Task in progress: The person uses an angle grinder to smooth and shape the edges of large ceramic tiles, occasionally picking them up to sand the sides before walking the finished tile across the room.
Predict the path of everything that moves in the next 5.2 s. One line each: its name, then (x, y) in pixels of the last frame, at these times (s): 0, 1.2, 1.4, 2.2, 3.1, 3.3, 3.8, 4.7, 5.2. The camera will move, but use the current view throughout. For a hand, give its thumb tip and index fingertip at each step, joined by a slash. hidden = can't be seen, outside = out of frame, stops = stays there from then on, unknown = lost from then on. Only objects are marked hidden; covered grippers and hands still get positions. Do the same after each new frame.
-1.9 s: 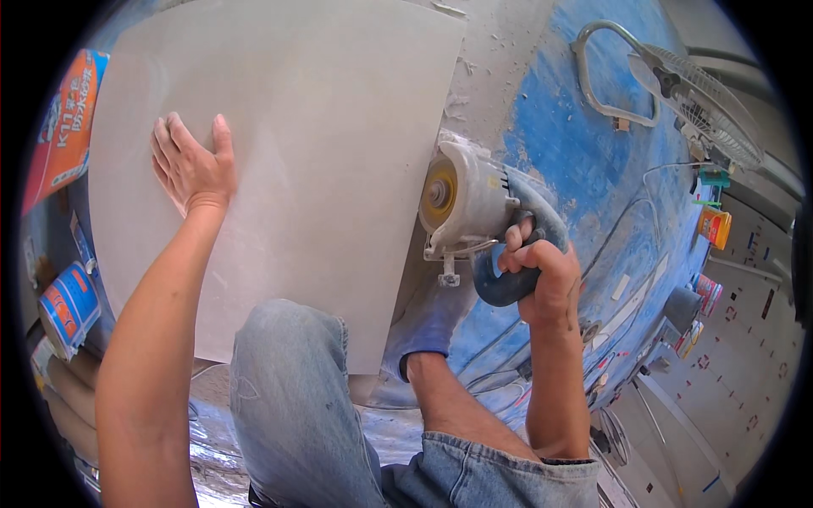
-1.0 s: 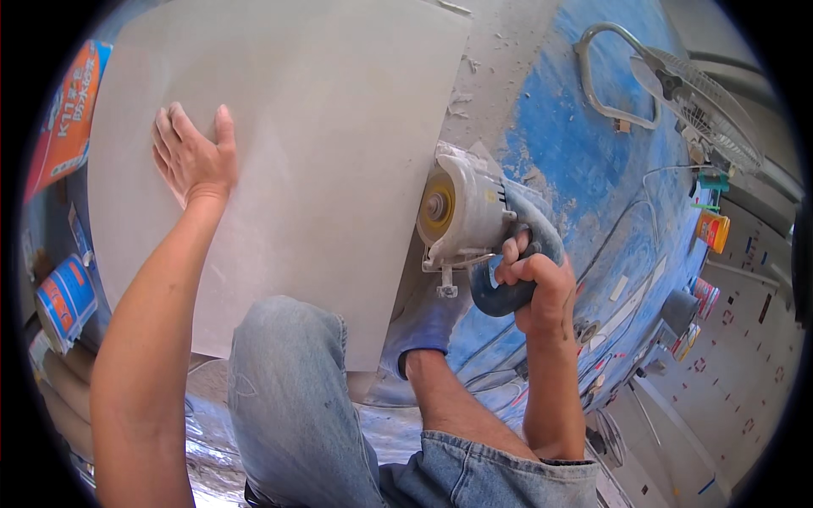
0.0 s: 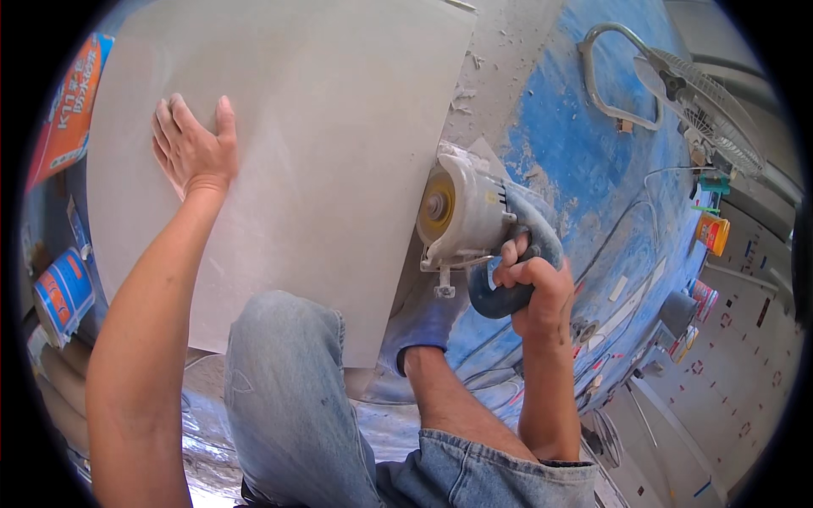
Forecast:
handheld circular tile saw: (481, 226) (474, 244) (470, 246) (529, 347) (482, 265) (477, 262) (473, 258) (469, 269) (468, 274)
right hand: (523, 264)/(522, 248) (513, 287)/(510, 271) (503, 286)/(495, 265) (552, 378)/(554, 363) (507, 297)/(498, 267) (507, 292)/(500, 281) (506, 289)/(501, 277) (503, 298)/(505, 289) (500, 304)/(501, 292)

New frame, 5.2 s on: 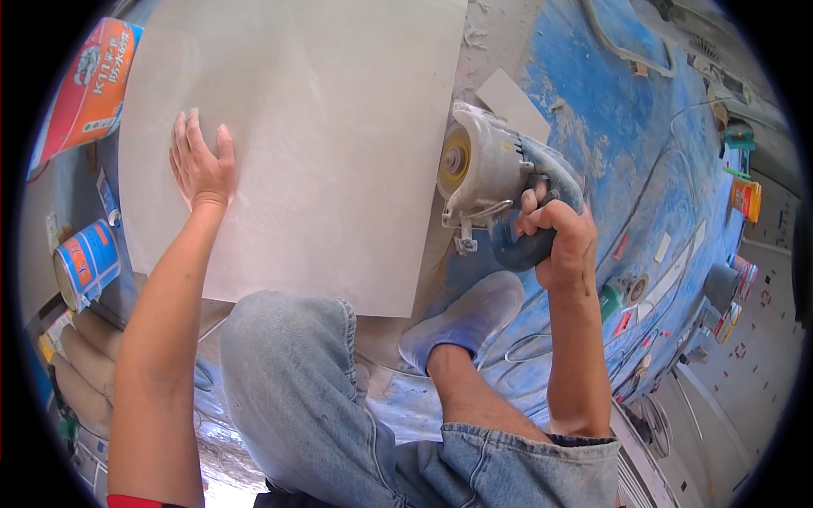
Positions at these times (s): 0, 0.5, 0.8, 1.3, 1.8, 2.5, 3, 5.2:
handheld circular tile saw: (503, 180) (503, 189) (502, 194) (500, 202) (498, 212) (495, 224) (493, 228) (484, 259)
right hand: (542, 211)/(541, 199) (541, 218)/(539, 208) (540, 225)/(538, 212) (540, 235)/(536, 220) (537, 246)/(535, 229) (537, 254)/(533, 244) (533, 264)/(529, 248) (521, 300)/(515, 279)

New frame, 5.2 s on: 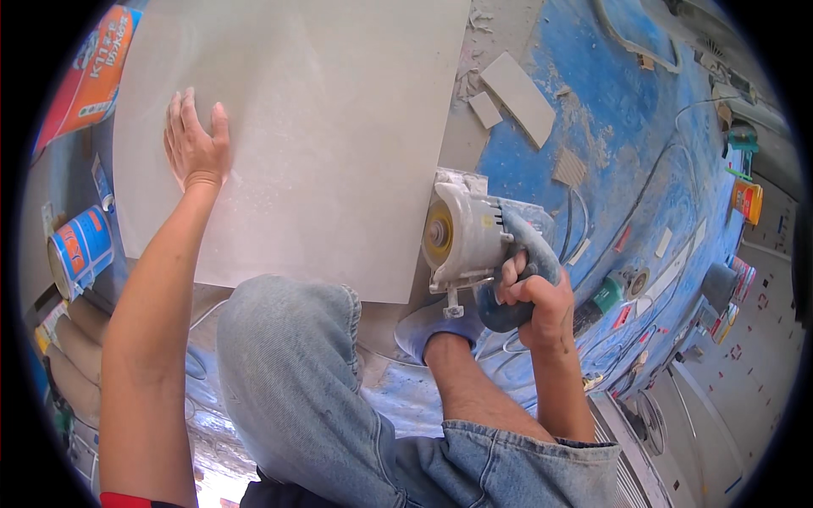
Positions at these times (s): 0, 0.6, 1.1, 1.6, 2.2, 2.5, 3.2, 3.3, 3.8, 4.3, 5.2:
large beige ceramic tile: (288, 124) (288, 124) (288, 124) (288, 124) (288, 124) (288, 124) (278, 153) stops
handheld circular tile saw: (485, 244) (484, 254) (482, 260) (478, 264) (523, 303) (496, 292) (477, 281) (476, 281) (472, 279) (472, 283) (469, 293)
left hand: (218, 105)/(188, 87) (218, 104)/(189, 86) (219, 104)/(189, 86) (218, 103)/(187, 86) (226, 88)/(192, 74) (232, 135)/(202, 114) (310, 272)/(325, 282) (310, 269)/(326, 279) (313, 269)/(330, 276) (316, 268)/(327, 275) (320, 267)/(331, 273)
right hand: (523, 287)/(517, 265) (521, 294)/(512, 275) (516, 305)/(506, 274) (512, 310)/(507, 287) (547, 348)/(548, 322) (527, 321)/(529, 308) (505, 309)/(510, 303) (504, 309)/(509, 303) (503, 311)/(504, 293) (505, 312)/(506, 298) (503, 320)/(503, 306)

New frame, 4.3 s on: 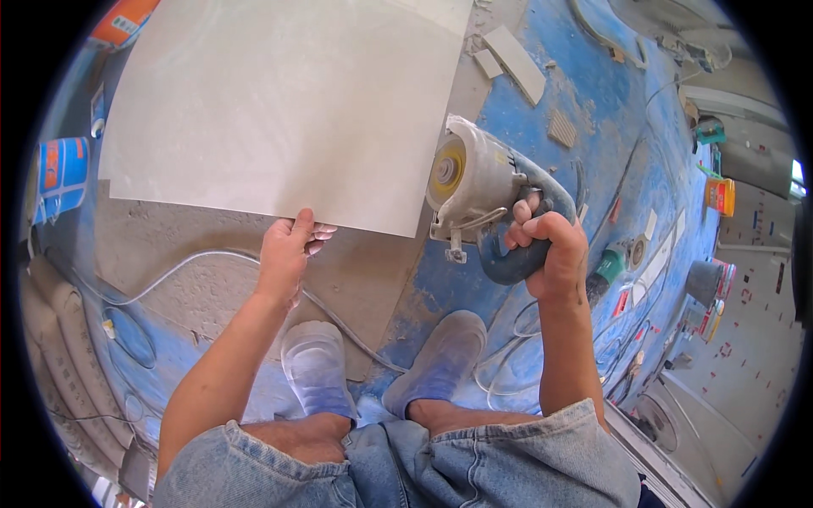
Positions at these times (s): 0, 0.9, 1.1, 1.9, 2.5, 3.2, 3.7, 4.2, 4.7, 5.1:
large beige ceramic tile: (285, 95) (288, 96) (285, 95) (285, 92) (286, 95) (287, 93) (286, 91) (296, 59) (286, 56) (291, 52)
handheld circular tile saw: (495, 193) (490, 208) (488, 212) (482, 221) (476, 229) (478, 234) (475, 241) (562, 188) (606, 131) (621, 142)
left hand: (307, 204)/(317, 223) (312, 203)/(321, 222) (313, 203)/(322, 224) (317, 204)/(328, 221) (318, 204)/(329, 221) (319, 203)/(330, 219) (318, 203)/(328, 220) (353, 225)/(366, 231) (385, 232)/(399, 234) (388, 240)/(397, 237)
right hand: (536, 221)/(534, 208) (534, 234)/(531, 221) (535, 237)/(533, 225) unknown

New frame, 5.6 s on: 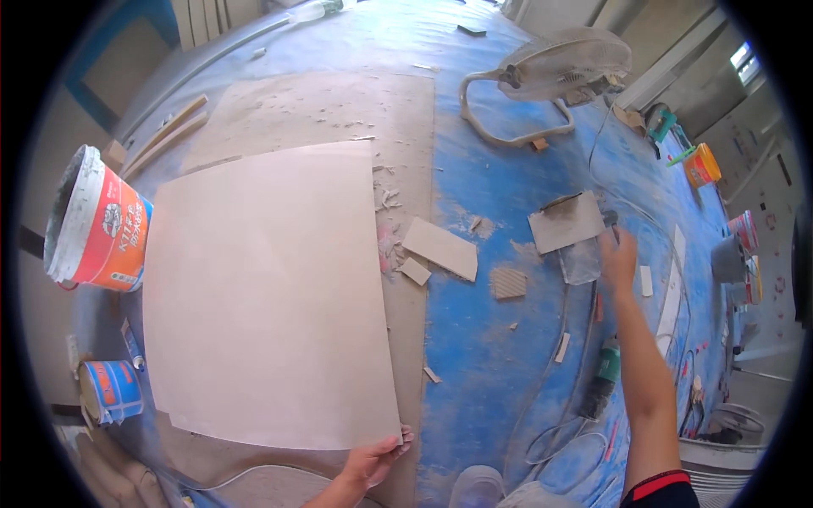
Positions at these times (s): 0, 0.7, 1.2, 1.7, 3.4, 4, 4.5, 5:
large beige ceramic tile: (269, 298) (252, 308) (252, 335) (281, 346) (66, 236) (55, 243) (52, 246) hidden
green angle grinder: (607, 366) (607, 366) (607, 366) (607, 366) (607, 366) (607, 366) (591, 357) (626, 355)
left hand: (394, 437)/(401, 428) (334, 414)/(355, 402) (322, 452)/(340, 439) (374, 470)/(379, 454) outside/(145, 469) unknown
right hand: (605, 236)/(612, 232) (385, 351)/(379, 346) (378, 402)/(379, 392) (415, 423)/(414, 410) unknown

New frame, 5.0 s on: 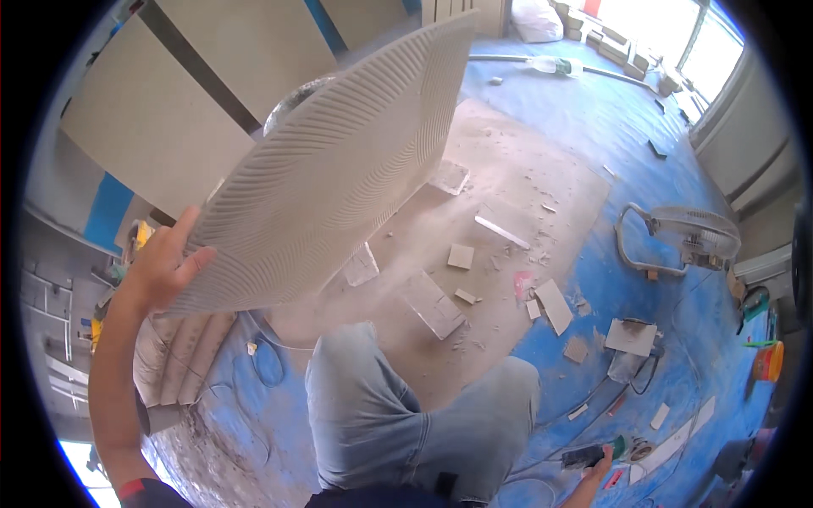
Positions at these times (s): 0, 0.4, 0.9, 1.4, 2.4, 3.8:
large beige ceramic tile: (337, 184) (309, 162) (322, 132) (323, 158) (250, 189) (245, 226)
green angle grinder: (610, 452) (650, 461) (617, 415) (616, 365) (137, 114) (173, 224)
left hand: (201, 253)/(195, 211) (206, 267)/(217, 223) (216, 274)/(231, 230) (240, 297)/(252, 256) (218, 257)/(215, 227) (240, 304)/(225, 283)
right hand: (607, 445)/(602, 443) (658, 460)/(646, 448) (646, 425)/(611, 392) (661, 368)/(606, 320) (228, 105)/(230, 100) (171, 317)/(269, 157)

